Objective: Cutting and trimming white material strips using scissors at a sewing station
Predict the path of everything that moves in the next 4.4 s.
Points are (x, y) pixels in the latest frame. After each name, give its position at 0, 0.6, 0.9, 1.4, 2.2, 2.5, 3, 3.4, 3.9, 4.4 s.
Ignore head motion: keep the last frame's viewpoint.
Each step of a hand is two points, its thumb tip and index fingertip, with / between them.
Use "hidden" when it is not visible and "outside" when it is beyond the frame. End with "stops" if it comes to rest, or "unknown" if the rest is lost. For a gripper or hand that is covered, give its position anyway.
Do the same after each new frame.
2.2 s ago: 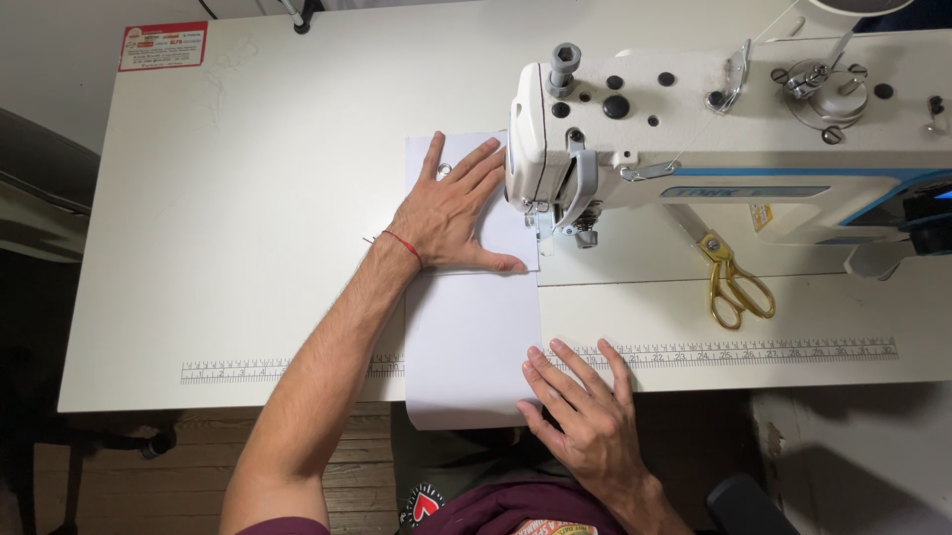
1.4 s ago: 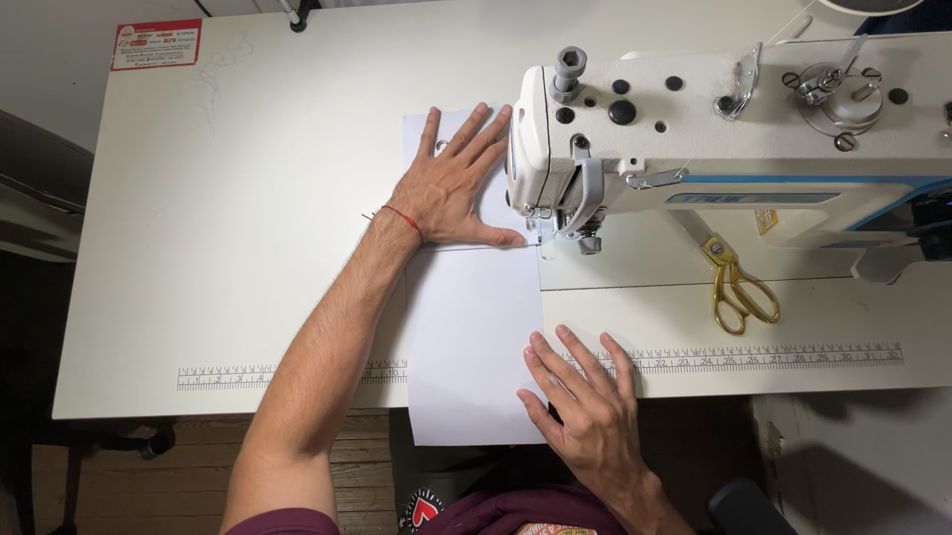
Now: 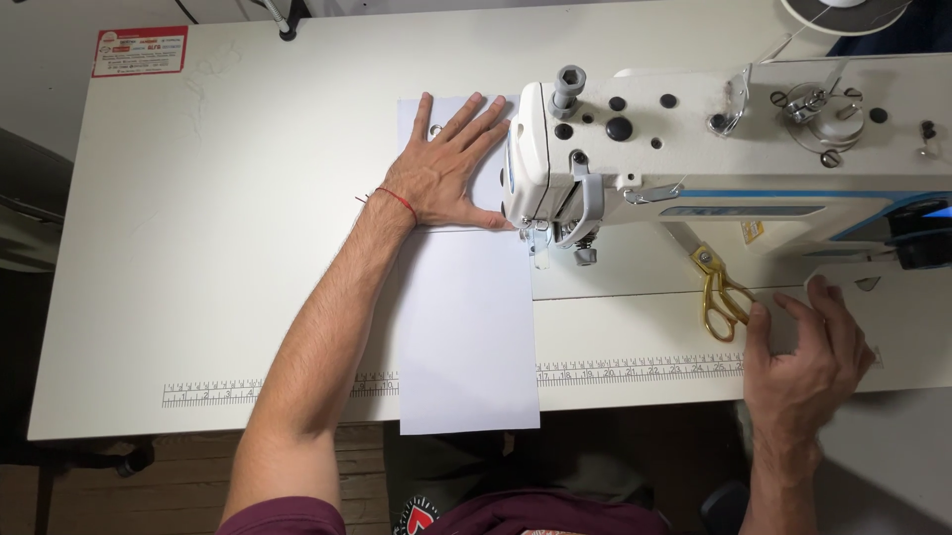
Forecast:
white fabric strip with two eyelets: (467, 265) (460, 268) (460, 268) (460, 268) (472, 261) (459, 264) (349, 297) (349, 305) (355, 326) (275, 352)
gold-handled scissors: (710, 266) (710, 266) (712, 275) (722, 319) (620, 398) (644, 407) (535, 410) (445, 324) (475, 342) (438, 370)
left hand: (512, 231)/(507, 119) (366, 129)/(370, 138) (427, 248)/(397, 235) (323, 218)/(333, 221) (456, 220)/(382, 172) (443, 222)/(392, 231) (318, 269)/(306, 268) (325, 272)/(290, 299) (321, 285)/(324, 274) (233, 363)/(218, 281)
right hand: (758, 308)/(775, 304) (736, 316)/(740, 304) (734, 334)/(742, 305) (739, 373)/(778, 333) (646, 451)/(628, 403) (673, 456)/(646, 405) (556, 433)/(525, 456) (458, 322)/(452, 369) (510, 341)/(494, 395) (486, 367)/(459, 418)

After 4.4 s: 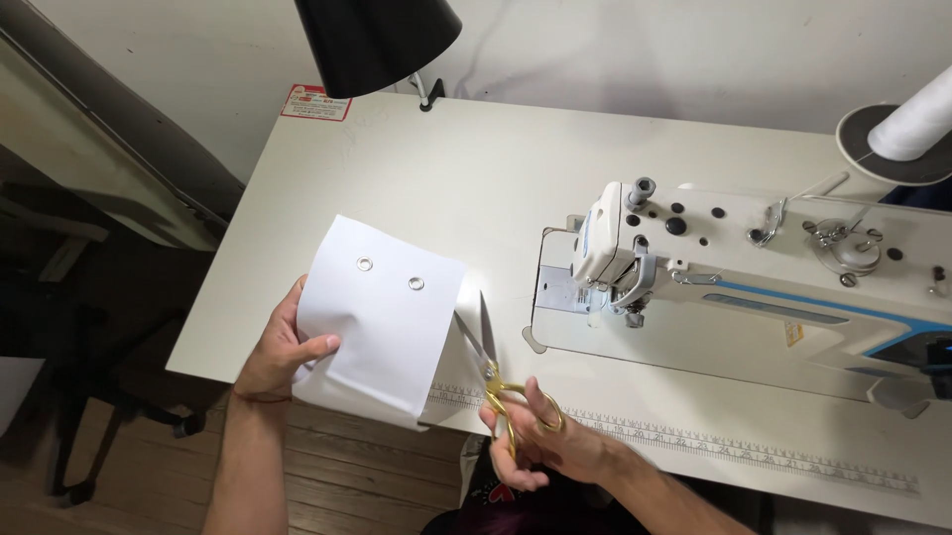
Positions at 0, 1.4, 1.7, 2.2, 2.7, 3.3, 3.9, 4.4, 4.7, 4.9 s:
white fabric strip with two eyelets: (372, 339) (285, 334) (333, 336) (308, 336) (318, 340) (326, 337) (330, 340) (341, 340) stops
gold-handled scissors: (494, 382) (525, 375) (546, 422) (538, 430) (505, 423) (500, 421) (507, 428) stops
left hand: (339, 340)/(339, 277) (364, 371)/(361, 387) (355, 394)/(368, 394) (462, 411)/(438, 375) (443, 384)/(438, 382) (425, 376)/(433, 387) (428, 383)/(439, 395) (427, 401)/(443, 409) (428, 413)/(444, 414) (434, 413)/(448, 420)
right hand: (534, 388)/(500, 430) (560, 378)/(536, 433) (578, 428)/(568, 480) (564, 443)/(571, 482) (528, 446)/(551, 478) (520, 449)/(551, 480) (526, 465)/(553, 489) (515, 464)/(539, 487) (515, 467)/(538, 490) (521, 475)/(546, 490)

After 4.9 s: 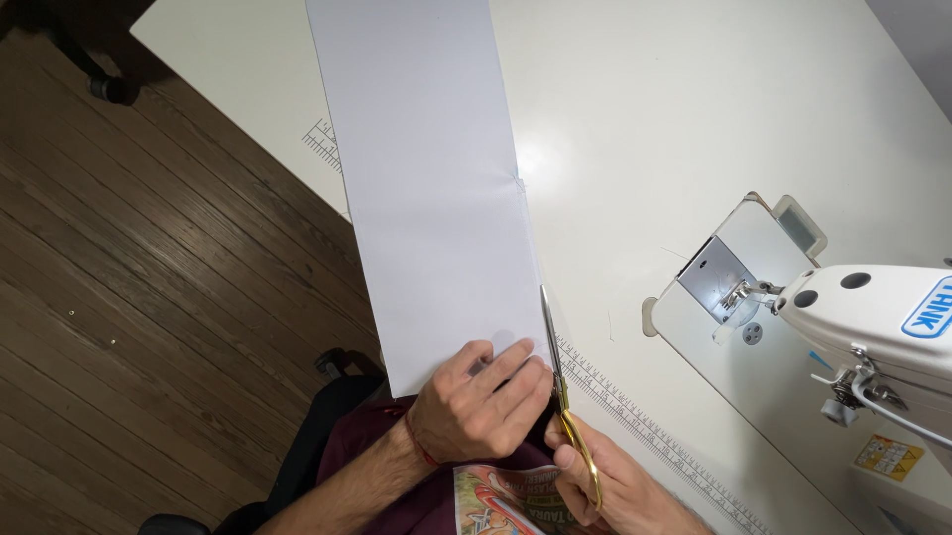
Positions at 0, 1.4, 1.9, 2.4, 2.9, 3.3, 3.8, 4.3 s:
white fabric strip with two eyelets: (431, 181) (426, 182) (429, 185) (425, 192) (436, 179) (426, 193) (438, 200) (436, 213)
gold-handled scissors: (561, 391) (551, 388) (548, 380) (542, 373) (536, 366) (536, 365) (538, 361) (541, 356)
left hand: (544, 372)/(540, 375) (527, 379)/(527, 377) (528, 399)/(526, 387) (522, 411)/(516, 401) (483, 367)/(513, 326) (497, 386)/(522, 342) (491, 396)/(526, 354) (502, 410)/(527, 367)
right hand: (556, 449)/(561, 464) (542, 441)/(550, 457) (536, 432)/(540, 453) (528, 423)/(540, 445) (531, 412)/(529, 435) (522, 413)/(519, 429) (525, 410)/(516, 421) (524, 403)/(507, 411)

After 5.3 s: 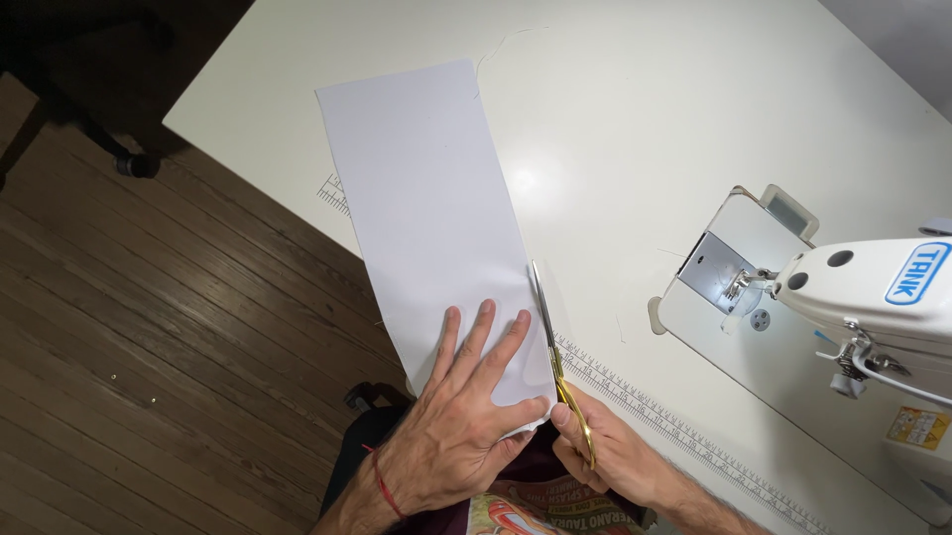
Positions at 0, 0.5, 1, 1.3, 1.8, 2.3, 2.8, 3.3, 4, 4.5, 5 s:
white fabric strip with two eyelets: (439, 250) (449, 261) (407, 233) (420, 194) (443, 200) (443, 200) (443, 200) (439, 204) (430, 281) (442, 269) (457, 271)
gold-handled scissors: (556, 361) (560, 356) (610, 346) (660, 392) (718, 430) (716, 432) (727, 446) (839, 444) (859, 469) stops
thin white fabric offcut: hidden hidden (540, 330) (540, 330) (544, 330) (571, 190) (605, 10) stops
left hand: (536, 432)/(538, 417) (538, 444)/(542, 433) (522, 396)/(520, 383) (536, 414)/(547, 297) (585, 289)/(615, 216) outside (556, 37)/(553, 40) (516, 383)/(530, 348) (566, 454)/(558, 444) (606, 412)/(601, 411) (584, 381)/(610, 354)
right hand: (550, 409)/(520, 401) (556, 400)/(536, 413) (598, 391)/(590, 410) (616, 437)/(632, 444) (662, 462)/(669, 468) (650, 465)/(653, 466) (711, 487)/(727, 437) (828, 486)/(855, 463) (545, 406)/(548, 397) (575, 412)/(567, 408) (624, 397)/(618, 396)

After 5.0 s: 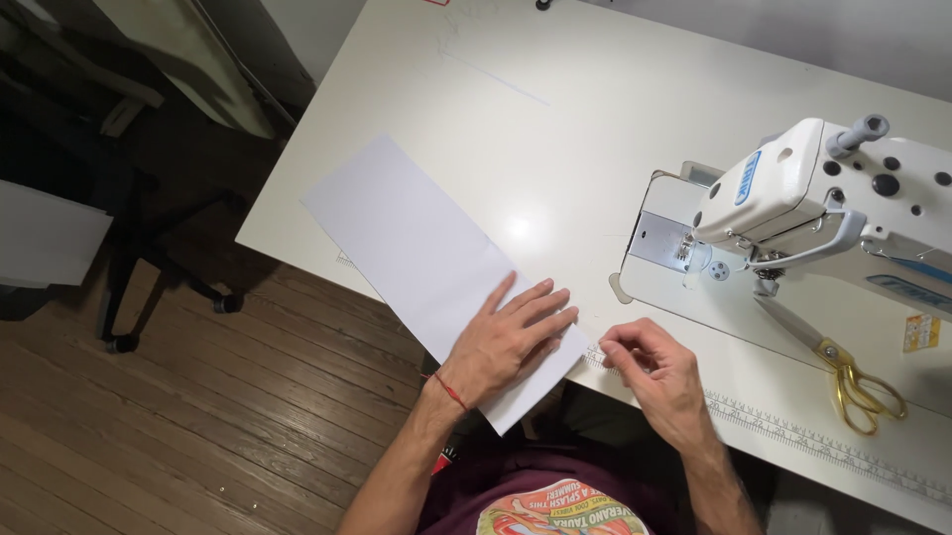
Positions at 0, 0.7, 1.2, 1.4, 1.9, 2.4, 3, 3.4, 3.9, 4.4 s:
white fabric strip with two eyelets: (439, 275) (441, 267) (431, 266) (430, 266) (429, 277) (364, 386) outside outside outside outside
left hand: (563, 341)/(579, 314) (579, 340)/(567, 325) (570, 335)/(558, 324) (565, 336)/(562, 309) (414, 340)/(458, 311) (362, 418)/(341, 399) outside outside outside outside
right hand: (606, 350)/(602, 351) (597, 353)/(610, 361) (645, 349)/(651, 372) (674, 355)/(673, 354) (561, 401)/(543, 353) (535, 370)/(515, 357) (379, 393)/(383, 394) outside unknown

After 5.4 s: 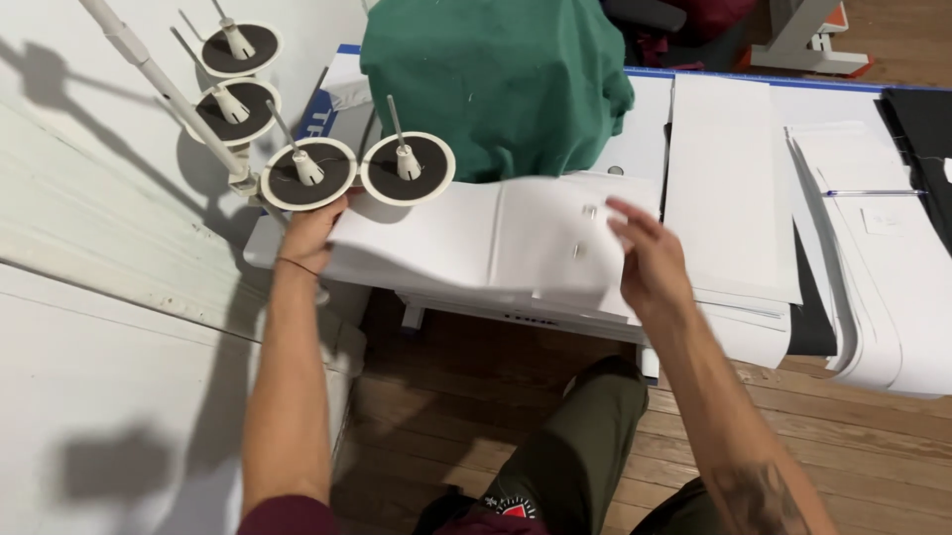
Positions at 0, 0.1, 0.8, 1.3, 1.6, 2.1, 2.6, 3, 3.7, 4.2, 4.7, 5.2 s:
white fabric strip with two eyelets: (483, 235) (487, 218) (477, 227) (454, 231) (444, 227) stops
small handwritten paper label: hidden hidden (461, 280) (343, 265) (426, 245) stops
second white fabric strip with two eyelets: (729, 190) (729, 190) (729, 190) (729, 190) (729, 190) (729, 190) (729, 190) (729, 190) (727, 241) (722, 241) (716, 256) (706, 315)
left hand: (358, 201)/(357, 183) (354, 200)/(352, 181) (461, 307)/(468, 299) (356, 248)/(349, 254) (395, 260)/(401, 252) (380, 309)/(375, 300) (480, 323)/(481, 318) (582, 313)/(596, 295) (730, 366)/(734, 358) (741, 409)/(733, 392) (687, 385)/(673, 383) (728, 400)/(716, 385)
right hand: (609, 223)/(614, 203) (606, 195)/(612, 177) (585, 198)/(589, 181) (572, 227)/(590, 190) (545, 230)/(572, 189) (712, 310)/(743, 249) (725, 310)/(746, 261) (743, 289)/(735, 274) (774, 419)/(789, 397) (779, 411)/(762, 388) (767, 418)/(757, 403) outside

